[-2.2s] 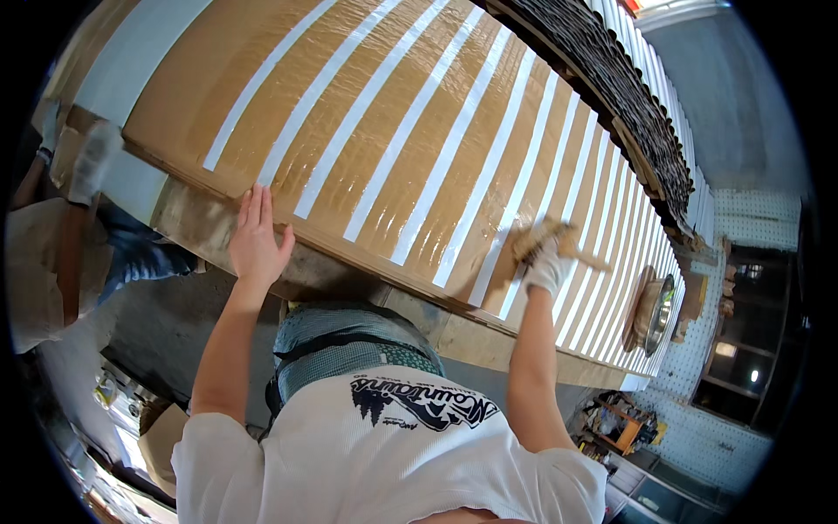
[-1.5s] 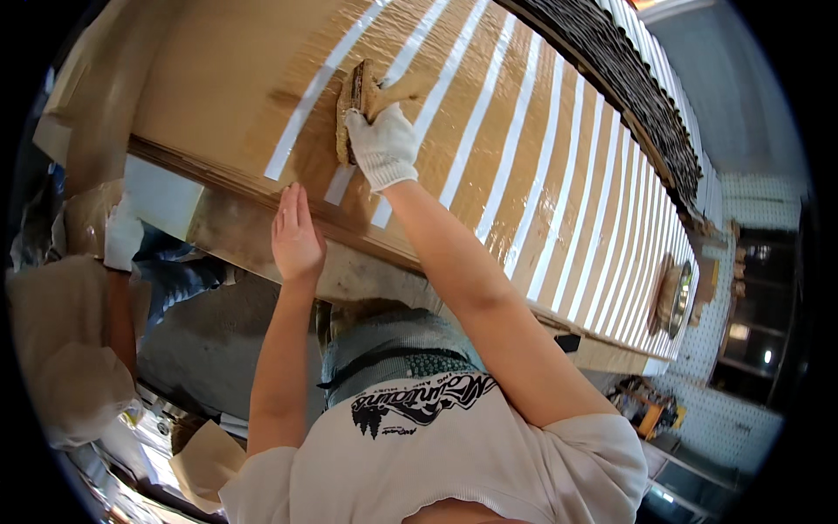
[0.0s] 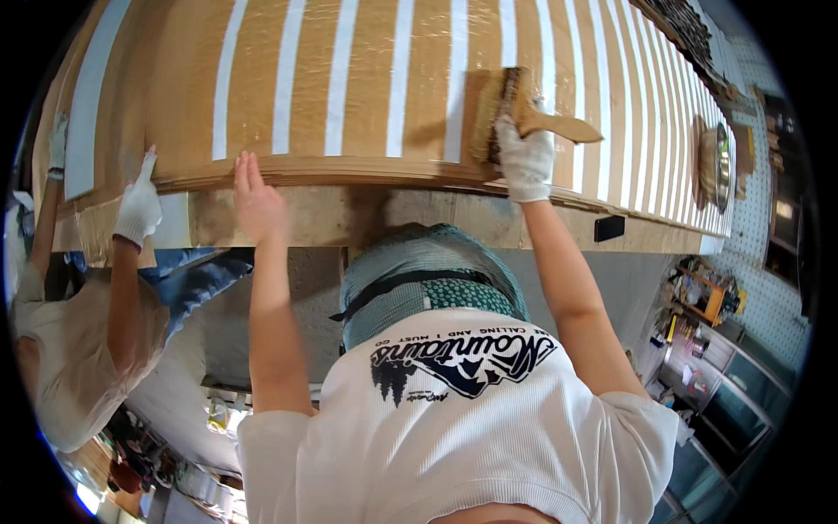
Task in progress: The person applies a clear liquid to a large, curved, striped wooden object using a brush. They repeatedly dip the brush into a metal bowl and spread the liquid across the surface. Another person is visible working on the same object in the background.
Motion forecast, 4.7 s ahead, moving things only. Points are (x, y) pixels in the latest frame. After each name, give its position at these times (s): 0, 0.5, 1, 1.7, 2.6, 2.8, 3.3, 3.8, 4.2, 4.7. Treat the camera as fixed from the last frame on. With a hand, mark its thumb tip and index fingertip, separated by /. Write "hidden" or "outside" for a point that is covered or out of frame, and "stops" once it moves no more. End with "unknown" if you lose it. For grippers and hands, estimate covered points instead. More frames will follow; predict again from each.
wide wooden-handled brush: (511, 113) (489, 72) (440, 116) (500, 128) outside outside outside outside outside outside
left hand: (262, 185)/(252, 154) (298, 176)/(279, 148) (295, 180)/(286, 147) (329, 166)/(293, 149) (349, 175)/(285, 166) (347, 192)/(284, 178) (350, 204)/(287, 188) (354, 194)/(291, 178) (345, 178)/(284, 164) (351, 165)/(282, 159)
right hand: (501, 120)/(530, 104) (490, 84)/(496, 52) (454, 132)/(440, 107) (504, 141)/(502, 130) outside outside outside outside outside outside

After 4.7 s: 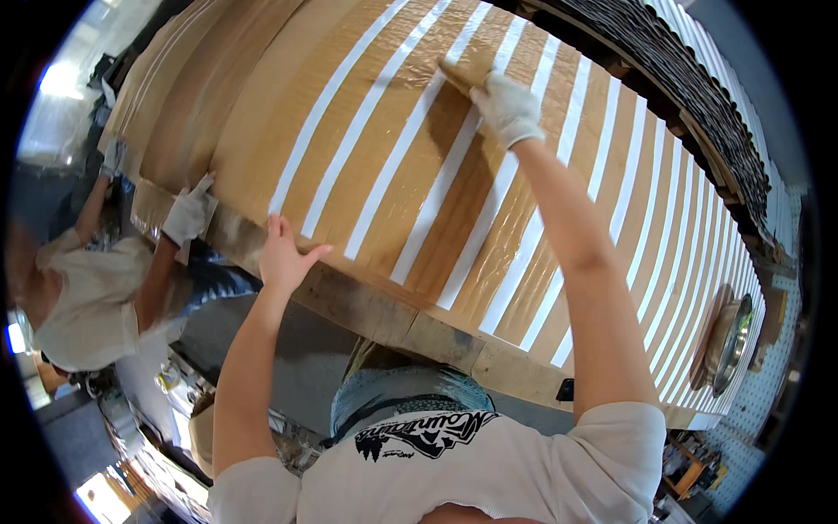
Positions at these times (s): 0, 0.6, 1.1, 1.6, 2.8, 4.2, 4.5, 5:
wide wooden-handled brush: (469, 81) (426, 197) (362, 212) (467, 300) (728, 361) (686, 289) (586, 211) (566, 103)
left hand: (327, 250)/(279, 220) (333, 247)/(286, 212) (302, 248)/(291, 213) (288, 251)/(289, 215) (531, 371)/(516, 396) (442, 346)/(450, 325) (429, 330)/(450, 310) (414, 342)/(440, 323)
right hand: (475, 92)/(488, 88) (441, 211)/(432, 192) (384, 229)/(368, 209) (492, 309)/(490, 291) (734, 358)/(730, 361) (701, 298)/(694, 286) (602, 219)/(604, 208) (572, 114)/(587, 112)

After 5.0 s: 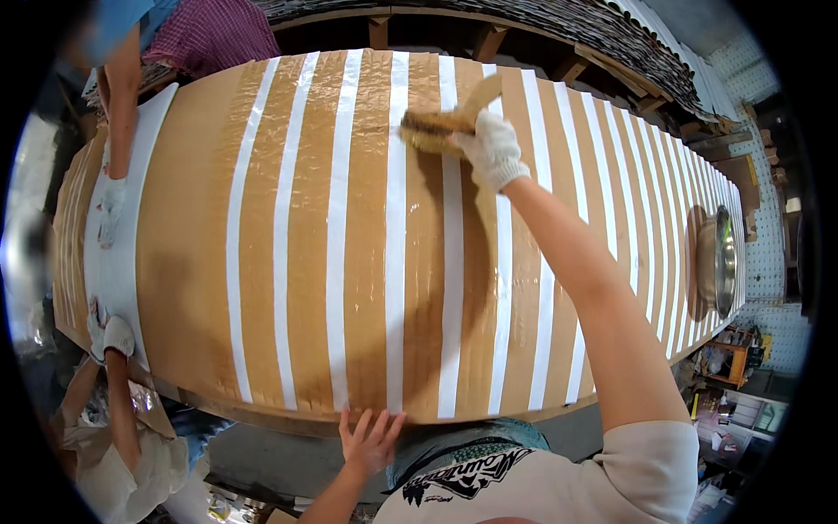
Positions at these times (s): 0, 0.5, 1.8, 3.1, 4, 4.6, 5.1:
wide wooden-handled brush: (443, 128) (445, 110) (465, 403) (481, 70) (523, 326) (518, 371) (535, 261)
left hand: (389, 438)/(403, 418) (387, 436)/(400, 422) (371, 411)/(355, 394) (412, 424)/(350, 417) (415, 398)/(368, 407) (417, 396)/(356, 398) (416, 405)/(356, 401)
right hand: (454, 139)/(471, 125) (458, 136)/(461, 118) (480, 402)/(472, 389) (500, 70)/(508, 60) (541, 335)/(535, 325) (531, 373)/(532, 365) (548, 272)/(562, 252)

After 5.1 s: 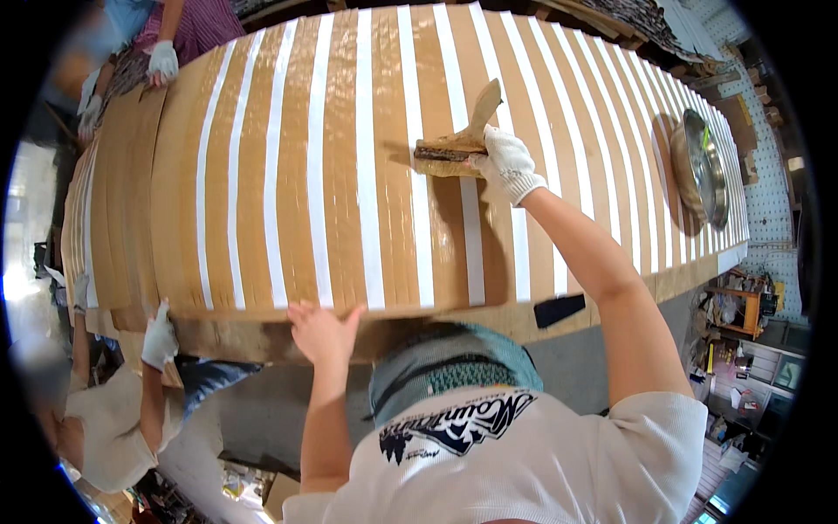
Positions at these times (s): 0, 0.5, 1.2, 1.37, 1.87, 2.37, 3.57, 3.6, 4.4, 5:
wide wooden-handled brush: (453, 151) (431, 17) (387, 10) outside outside (268, 17) (275, 78) (288, 70) (278, 92) (479, 107)
left hand: (359, 308)/(303, 307) (364, 333)/(302, 328) (362, 332)/(312, 319) (363, 328)/(312, 318) (374, 326)/(319, 327) (386, 328)/(329, 328) (378, 323)/(315, 320) (378, 323)/(314, 320) (377, 311)/(314, 308) (362, 307)/(301, 305)
right hand: (469, 159)/(481, 140) (444, 25)/(454, 11) (398, 14)/(404, 0) outside (341, 5)/outside (263, 18)/(277, 18) (276, 73)/(299, 63) (285, 71)/(309, 64) (275, 100)/(299, 82) (476, 104)/(490, 96)

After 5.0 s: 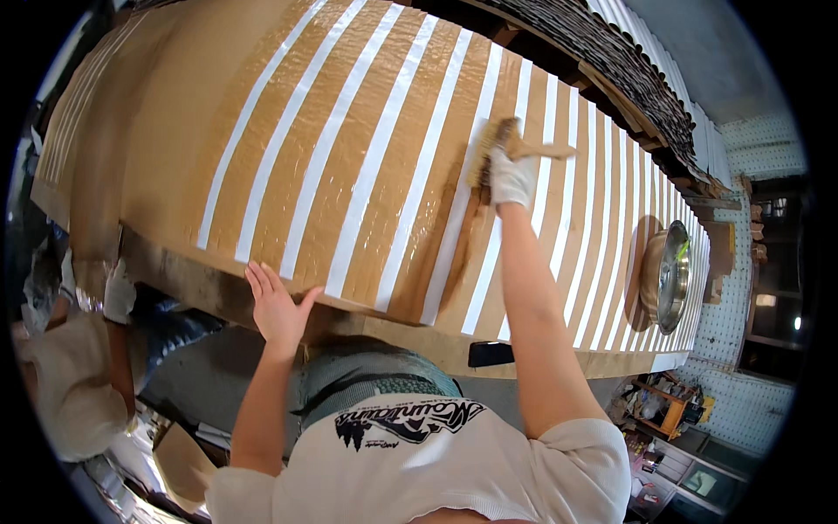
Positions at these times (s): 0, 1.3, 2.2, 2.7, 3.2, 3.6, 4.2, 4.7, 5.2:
wide wooden-handled brush: (498, 151) (534, 237) (517, 278) (274, 198) (505, 285) (464, 259) (452, 316) (450, 321) (508, 112)
left hand: (319, 290)/(262, 266) (277, 301)/(269, 269) (245, 299)/(245, 264) (239, 291)/(244, 260) (237, 286)/(237, 256) (345, 317)/(354, 297) (352, 320)/(348, 295) (370, 310)/(348, 312) (375, 330)/(347, 311)
right hand: (496, 147)/(510, 145) (532, 236)/(552, 230) (507, 275)/(525, 279) (261, 221)/(287, 217) (498, 291)/(518, 301) (478, 272)/(479, 252) (464, 328)/(467, 310) (475, 323)/(481, 310) (522, 122)/(535, 118)

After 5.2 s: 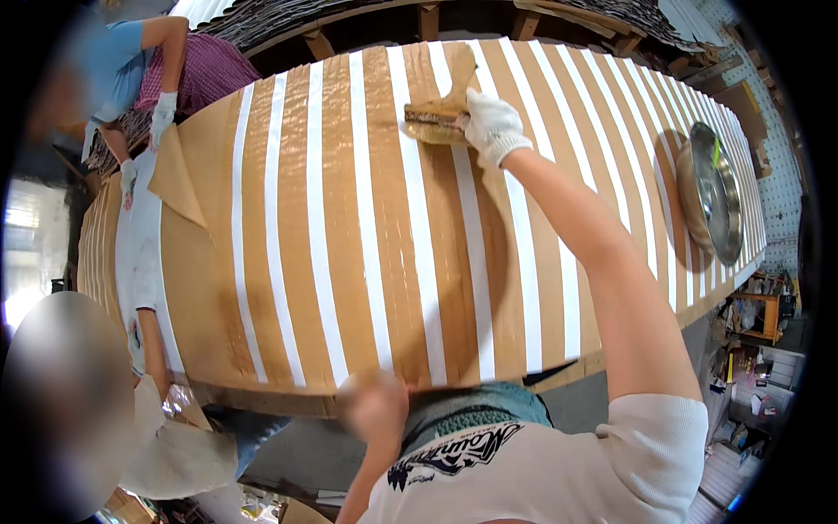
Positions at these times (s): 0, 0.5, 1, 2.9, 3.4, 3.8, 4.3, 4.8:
wide wooden-handled brush: (439, 118) (436, 44) (487, 294) (677, 427) (719, 372) (749, 285) (726, 205) (744, 209)
metal bowl with green-handled ladle: (711, 194) (711, 194) (711, 194) (711, 194) (711, 194) (711, 194) (711, 206) (732, 210)
right hand: (459, 119)/(471, 105) (451, 47)/(458, 38) (504, 293)/(499, 284) (716, 449)/(713, 437) (722, 400)/(714, 389) (758, 288)/(745, 279) (736, 207)/(726, 201) (751, 212)/(740, 206)

